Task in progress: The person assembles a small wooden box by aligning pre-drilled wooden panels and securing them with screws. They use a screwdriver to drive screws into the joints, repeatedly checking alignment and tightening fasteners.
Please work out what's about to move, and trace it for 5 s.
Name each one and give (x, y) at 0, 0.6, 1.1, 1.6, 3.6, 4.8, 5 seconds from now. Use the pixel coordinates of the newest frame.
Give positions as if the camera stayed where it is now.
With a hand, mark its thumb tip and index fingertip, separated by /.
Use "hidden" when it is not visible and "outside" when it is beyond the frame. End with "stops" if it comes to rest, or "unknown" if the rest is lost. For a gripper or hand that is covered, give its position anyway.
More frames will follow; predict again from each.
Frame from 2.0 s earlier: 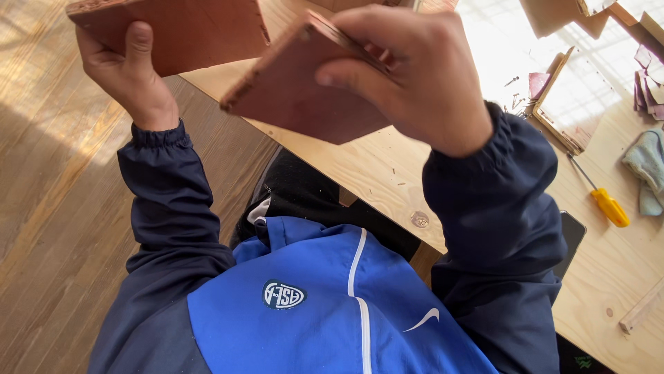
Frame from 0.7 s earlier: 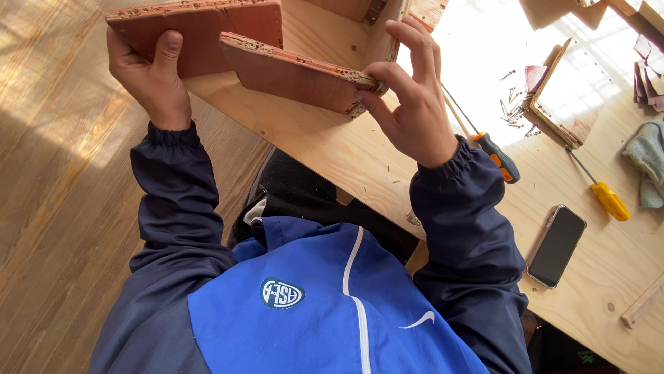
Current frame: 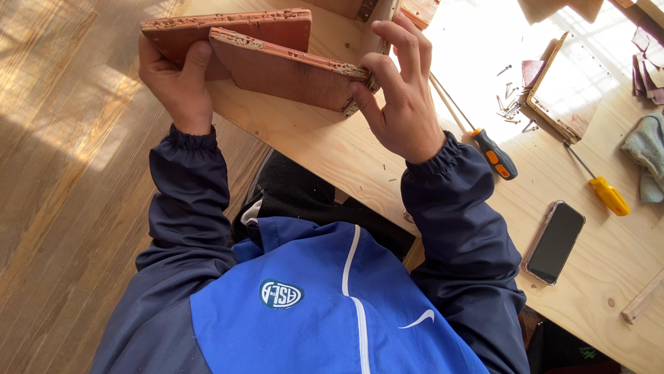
reddish-brown wooden panel: (288, 72) (291, 67) (291, 65) (290, 67) hidden (315, 92) (316, 92)
reddish-brown wooden panel: (223, 36) (241, 21) (250, 18) (237, 15) (374, 18) (479, 15) (477, 13)
partly assembled wooden box: (368, 21) (375, 19) (375, 19) (377, 15) (371, 56) stops
left hand: (206, 43)/(179, 27) (209, 34)/(192, 28) (210, 30)/(192, 24) (203, 29)/(185, 18) unknown
right hand: (355, 79)/(363, 72) (356, 78)/(363, 68) (357, 76)/(361, 70) (356, 79)/(362, 71) (445, 39)/(456, 24) (513, 34)/(509, 39) (512, 38)/(510, 44)

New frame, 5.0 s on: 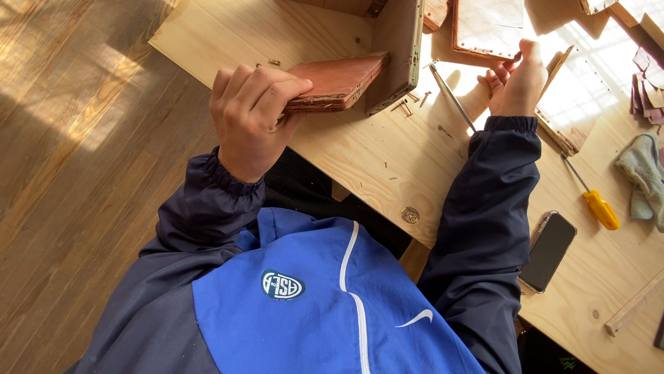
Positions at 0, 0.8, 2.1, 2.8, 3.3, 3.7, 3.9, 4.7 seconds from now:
reddish-brown wooden panel: (330, 84) (328, 84) (309, 55) (300, 51) stops
reddish-brown wooden panel: (489, 23) (490, 43) stops
left hand: (294, 87)/(307, 86) (318, 87)/(281, 39) (269, 45)/(263, 19) (261, 46)/(252, 20) (259, 46)/(248, 17) (258, 46)/(249, 16) (259, 46)/(253, 12) (258, 47)/(255, 15)
right hand: (521, 49)/(519, 55) (402, 64)/(436, 11) (363, 99)/(372, 96) (351, 99)/(367, 93) (347, 98)/(368, 97) stops

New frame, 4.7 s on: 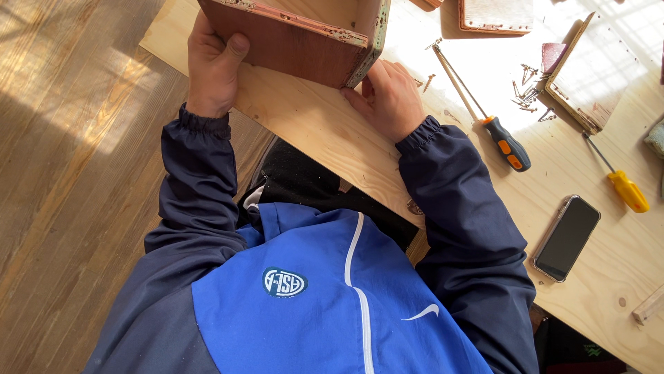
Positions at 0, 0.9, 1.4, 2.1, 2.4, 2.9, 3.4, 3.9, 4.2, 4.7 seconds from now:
metal screw: hidden hidden hidden (410, 94) (412, 92) (404, 73) (387, 64) stops
right hand: (347, 88)/(367, 87) (346, 86)/(364, 83) (346, 86)/(366, 83) (441, 77)/(435, 74) (413, 94)/(414, 84) (410, 75)/(408, 77) (396, 66)/(394, 65) (393, 65)/(392, 70) (393, 62)/(394, 71) (395, 52)/(388, 88)

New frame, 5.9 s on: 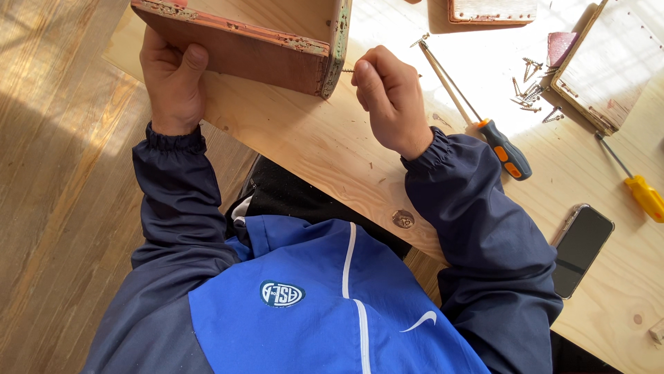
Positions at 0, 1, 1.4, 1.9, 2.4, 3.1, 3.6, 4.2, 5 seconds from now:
reddish-brown wooden panel: (238, 49) (224, 48) (222, 54) (205, 51) (203, 67) (210, 78) (209, 70) stops
metal screw: (398, 81) (398, 81) (398, 81) (398, 81) (398, 81) (394, 64) (375, 69) (346, 96) (344, 96)
dark metal screw: (384, 93) (384, 93) (380, 90) (360, 54) stops
left hand: (200, 50)/(187, 10) (194, 51)/(175, 5) (191, 55)/(170, 9) (189, 50)/(169, 9) (187, 60)/(166, 20) (185, 62)/(165, 26) (193, 65)/(169, 24) stops
right hand: (360, 65)/(359, 85) (426, 116)/(435, 108) (398, 75)/(400, 78) (395, 91)/(402, 68) (409, 74)/(414, 70) (415, 53)/(408, 39) (387, 57)/(391, 60) (359, 84)/(360, 85) (362, 83)/(356, 83)

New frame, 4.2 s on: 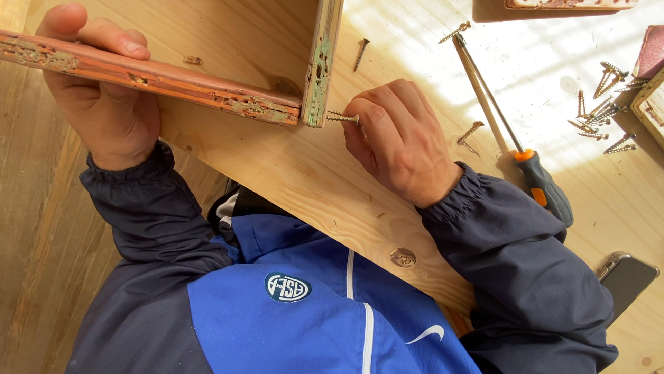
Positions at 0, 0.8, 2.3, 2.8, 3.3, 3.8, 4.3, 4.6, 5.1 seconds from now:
reddish-brown wooden panel: (151, 79) (153, 78) (147, 69) (171, 60) (178, 60) (189, 57) (186, 62) (181, 59) (177, 60)
metal screw: (337, 113) (336, 111) hidden (331, 105) (330, 100) (335, 102) (335, 109) stops
left hand: (120, 76)/(81, 17) (119, 72)/(80, 16) (119, 69)/(80, 14) (119, 73)/(90, 3) (118, 75)/(97, 10) (127, 70)/(108, 8) (129, 78)/(112, 13) (134, 74)/(113, 14) (130, 73)/(105, 8)
right hand: (351, 115)/(352, 116) (355, 111)/(347, 109) (341, 107)/(340, 108) (337, 114)/(343, 101) (339, 103)/(346, 114) (335, 111)/(347, 109) (343, 110)/(349, 132) (341, 115)/(353, 125) (341, 112)/(351, 118)

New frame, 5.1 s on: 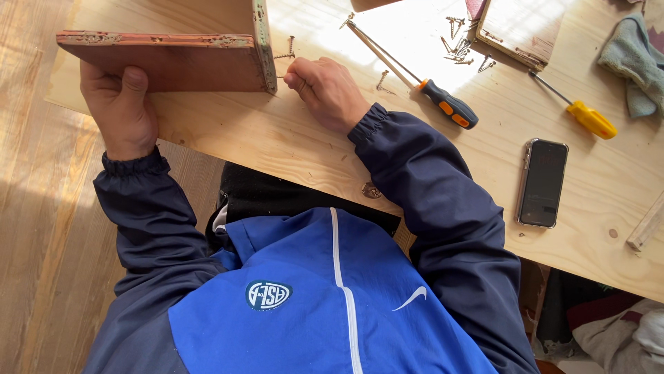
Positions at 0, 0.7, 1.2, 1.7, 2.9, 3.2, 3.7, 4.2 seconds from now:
reddish-brown wooden panel: (168, 62) (164, 62) (166, 62) (167, 63) (185, 69) stops
black and orange screwdriver: (422, 84) (422, 84) (422, 84) (422, 84) (424, 69) (418, 74) (416, 66) (415, 64)
left hand: (138, 70)/(118, 36) (136, 72)/(115, 35) (136, 70)/(116, 38) (138, 71)/(121, 42) (154, 85)/(132, 59) stops
right hand: (287, 74)/(298, 85) (286, 74)/(299, 86) (281, 83)/(284, 75) (337, 61)/(342, 59) (433, 75)/(432, 64) (426, 77)/(425, 66) (422, 70)/(422, 59) (425, 65)/(423, 54)

